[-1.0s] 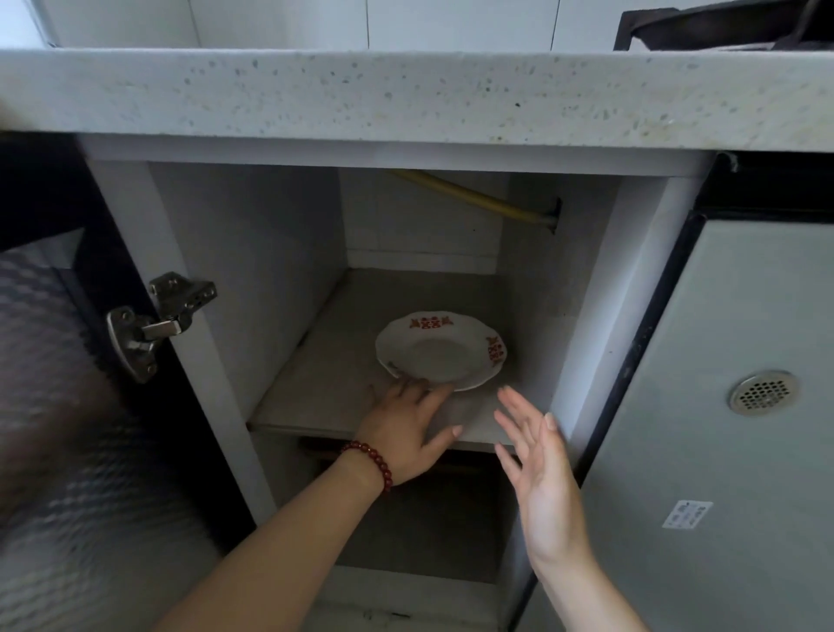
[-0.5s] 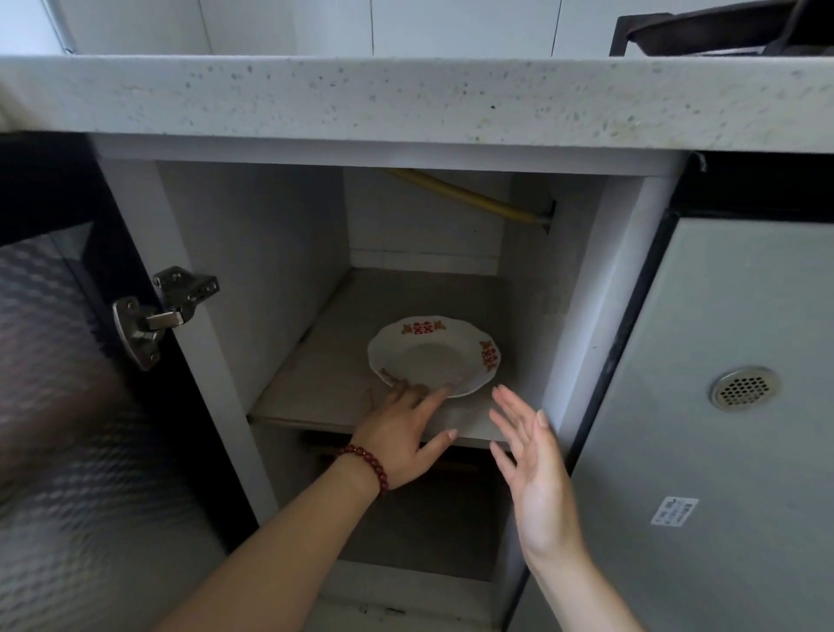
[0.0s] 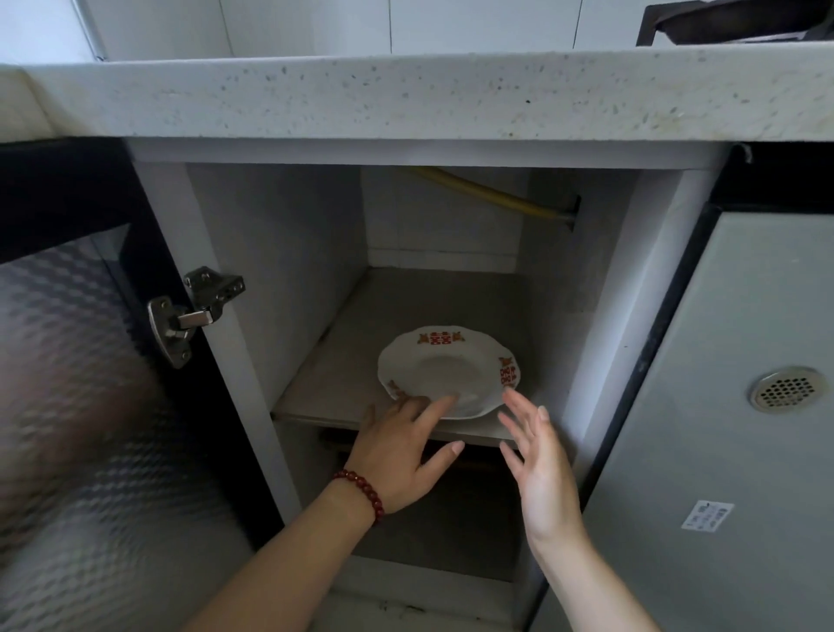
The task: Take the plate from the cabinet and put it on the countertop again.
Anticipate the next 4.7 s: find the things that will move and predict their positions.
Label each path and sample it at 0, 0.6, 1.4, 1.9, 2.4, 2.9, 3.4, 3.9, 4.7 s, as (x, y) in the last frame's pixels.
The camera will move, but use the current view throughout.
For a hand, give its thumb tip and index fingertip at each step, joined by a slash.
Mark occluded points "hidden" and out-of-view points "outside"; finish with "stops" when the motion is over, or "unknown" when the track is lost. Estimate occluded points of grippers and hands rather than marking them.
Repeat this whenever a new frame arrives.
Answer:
white plate with red and orange pattern: (448, 373) (448, 372) (445, 387) (445, 392) (442, 398) (433, 416) (395, 361) hidden hidden
left hand: (457, 440)/(453, 389) (342, 341)/(367, 349) (343, 347)/(363, 359) (336, 354)/(355, 365) (340, 337)/(365, 356) (301, 341)/(333, 378) outside/(150, 344) unknown
right hand: (537, 412)/(502, 382) (520, 401)/(510, 377) (527, 398)/(516, 384) (520, 393)/(511, 375) (517, 388)/(514, 377) (526, 385)/(504, 381) (598, 231)/(559, 273) unknown

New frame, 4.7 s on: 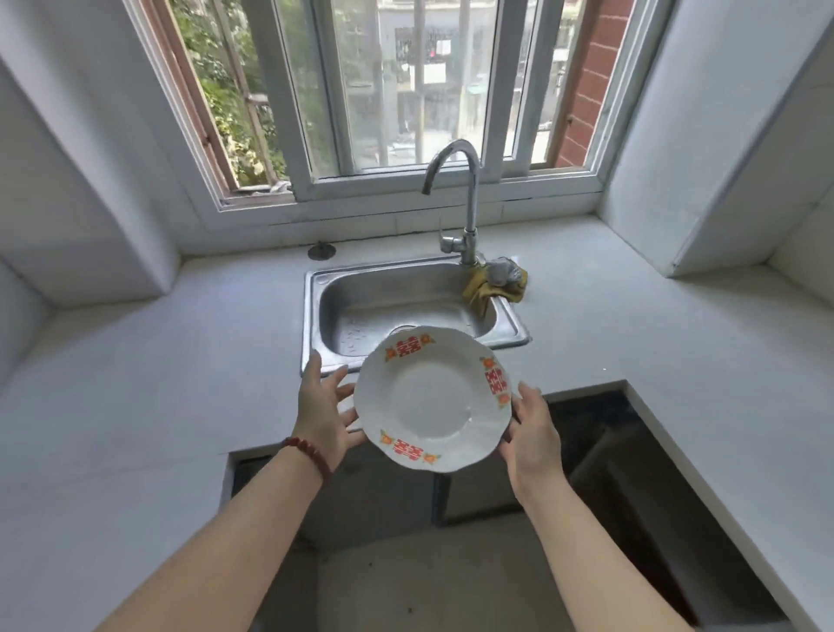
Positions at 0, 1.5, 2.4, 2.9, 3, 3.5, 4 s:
white plate with red and orange pattern: (433, 399) outside outside outside outside outside outside
left hand: (318, 351)/(351, 366) outside outside outside outside outside outside
right hand: (519, 384)/(497, 377) outside outside outside outside outside outside

